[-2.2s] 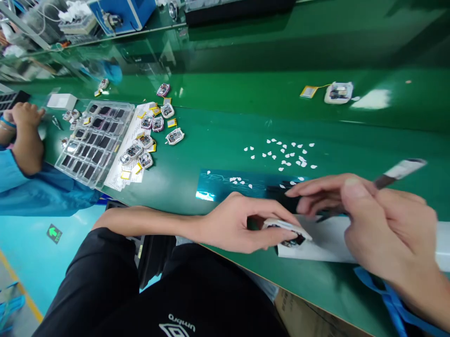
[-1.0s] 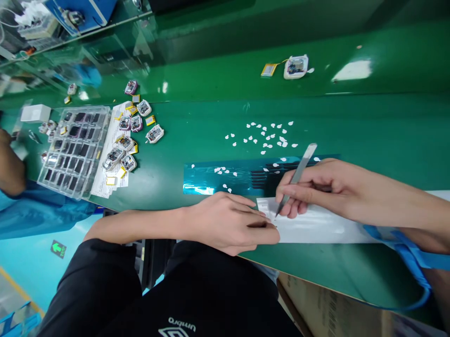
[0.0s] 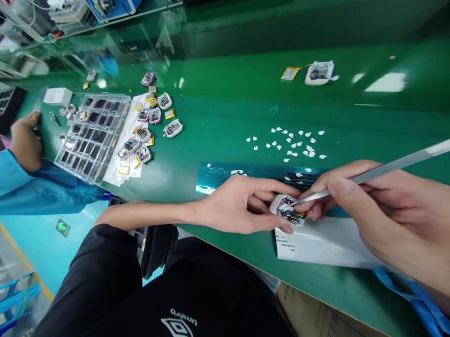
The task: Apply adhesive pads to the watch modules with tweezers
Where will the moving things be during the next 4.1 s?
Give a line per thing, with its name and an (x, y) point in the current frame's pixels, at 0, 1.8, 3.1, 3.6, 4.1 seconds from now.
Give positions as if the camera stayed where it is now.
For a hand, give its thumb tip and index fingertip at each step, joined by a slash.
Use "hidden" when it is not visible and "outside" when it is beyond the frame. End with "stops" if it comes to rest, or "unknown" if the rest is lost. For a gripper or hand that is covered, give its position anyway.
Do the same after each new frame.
metal tweezers: (373, 174) (407, 167) (346, 194) (406, 185) (347, 247)
white watch module with yellow battery: (288, 210) (305, 219) (286, 218) hidden (257, 155)
left hand: (288, 227)/(305, 198) (294, 215)/(309, 209) (271, 207)/(277, 204) (277, 188)/(298, 188) (273, 161)/(259, 158)
right hand: (322, 177)/(310, 198) (367, 166)/(338, 173) (308, 185)/(288, 183) (349, 170)/(322, 153) (331, 228)/(300, 202)

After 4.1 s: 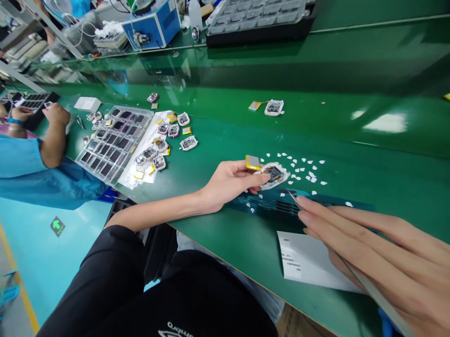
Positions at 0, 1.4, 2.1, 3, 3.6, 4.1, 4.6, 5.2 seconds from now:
metal tweezers: (345, 262) (342, 244) (337, 252) (373, 305) hidden hidden (356, 247) (348, 256)
white watch module with yellow battery: (273, 175) (263, 174) (267, 160) (203, 105) stops
white watch module with yellow battery: (274, 108) (274, 108) (274, 108) (256, 109) (327, 214) (307, 218) (296, 213) (292, 217)
left hand: (281, 181)/(267, 178) (296, 190)/(274, 176) (261, 163)/(255, 153) (249, 110)/(257, 105) (335, 206)/(322, 198) (311, 211)/(318, 213) (309, 206)/(303, 203) (301, 212)/(303, 209)
right hand: (332, 246)/(305, 217) (312, 231)/(297, 208) (298, 216)/(300, 207) (316, 228)/(326, 230) (322, 210)/(356, 182) unknown

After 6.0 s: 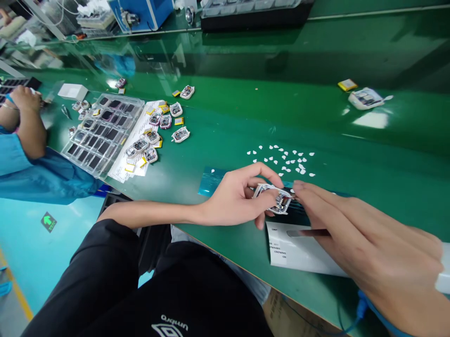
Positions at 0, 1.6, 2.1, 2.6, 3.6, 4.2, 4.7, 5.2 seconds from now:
metal tweezers: hidden (332, 206) (344, 210) (331, 203) (310, 191) (313, 197) (328, 193) (316, 191)
white watch module with yellow battery: (275, 198) (279, 208) (284, 207) (285, 292) (254, 243) (255, 223) (258, 230) (249, 202)
left hand: (281, 196)/(278, 189) (286, 208)/(275, 201) (292, 211)/(287, 197) (293, 305)/(268, 277) (256, 249)/(244, 234) (255, 235)/(247, 228) (261, 244)/(252, 235) (252, 216)/(274, 189)

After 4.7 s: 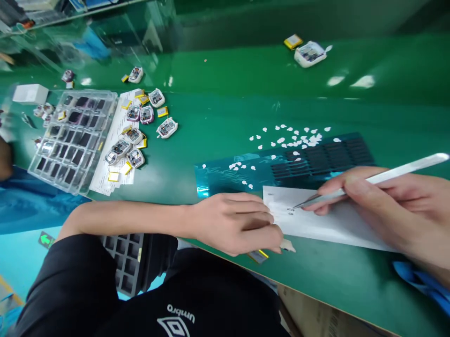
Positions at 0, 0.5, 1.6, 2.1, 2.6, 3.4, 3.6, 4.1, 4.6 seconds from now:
metal tweezers: (373, 181) (382, 189) (337, 190) (333, 191) (387, 153) (348, 178) (350, 171) (365, 169) (391, 197)
white watch module with yellow battery: (285, 245) (270, 200) (272, 202) (269, 210) (267, 209) (264, 208) (264, 210) (262, 206) (221, 125)
left hand: (285, 255)/(270, 241) (270, 221)/(290, 182) (266, 218)/(288, 184) (260, 214)/(287, 195) (265, 207)/(275, 203) (251, 199)/(267, 191) (254, 202)/(269, 189) (258, 199)/(271, 183) (219, 124)/(226, 136)
right hand: (338, 183)/(318, 207) (353, 161)/(312, 195) (316, 173)/(299, 208) (295, 180)/(283, 218) (341, 160)/(324, 156) (327, 180)/(298, 177) (326, 173)/(297, 174) (330, 166)/(302, 161) (342, 186)/(319, 157)

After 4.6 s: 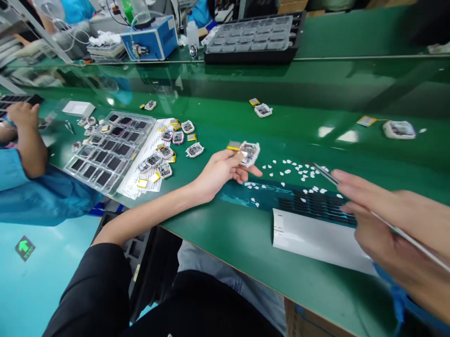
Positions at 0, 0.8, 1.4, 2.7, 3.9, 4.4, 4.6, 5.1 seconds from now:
metal tweezers: (380, 217) (311, 250) (290, 243) hidden (328, 263) (322, 258) (319, 259) (364, 252)
white watch module with yellow battery: (248, 154) (264, 173) (266, 175) (272, 176) hidden hidden (219, 107) (219, 107)
white watch module with yellow battery: (263, 110) (263, 110) (263, 110) (263, 110) (263, 110) (261, 118) (286, 125) hidden
left hand: (247, 152)/(251, 162) (279, 174)/(247, 174) (281, 176)/(248, 176) (284, 179)/(263, 175) (221, 109)/(219, 94) (231, 128)/(230, 120) (239, 130)/(238, 124) (301, 165)/(285, 163)
right hand: (345, 210)/(328, 184) (317, 246)/(281, 228) (301, 248)/(276, 221) unknown

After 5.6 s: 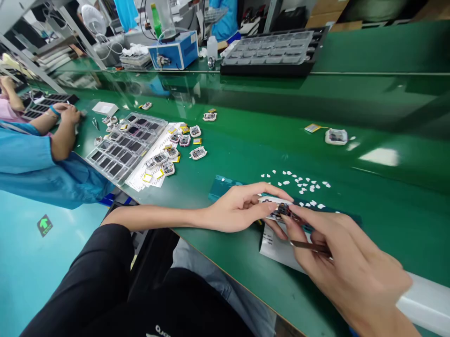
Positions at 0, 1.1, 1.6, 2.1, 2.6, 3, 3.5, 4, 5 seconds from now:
metal tweezers: (316, 247) (322, 229) (305, 240) (286, 253) (318, 229) (321, 231) (324, 234) (312, 221) (356, 218)
white watch module with yellow battery: (277, 209) (266, 212) (264, 207) (263, 208) (270, 219) (282, 246) (277, 244) (279, 238) (283, 223)
left hand: (289, 207)/(293, 206) (280, 218)/(282, 218) (275, 219)/(268, 203) (276, 219)/(266, 209) (279, 230)/(275, 217) (279, 255)/(275, 248) (268, 245)/(261, 240) (272, 246)/(262, 240) (279, 239)/(302, 223)
right hand: (288, 215)/(288, 198) (323, 217)/(324, 182) unknown

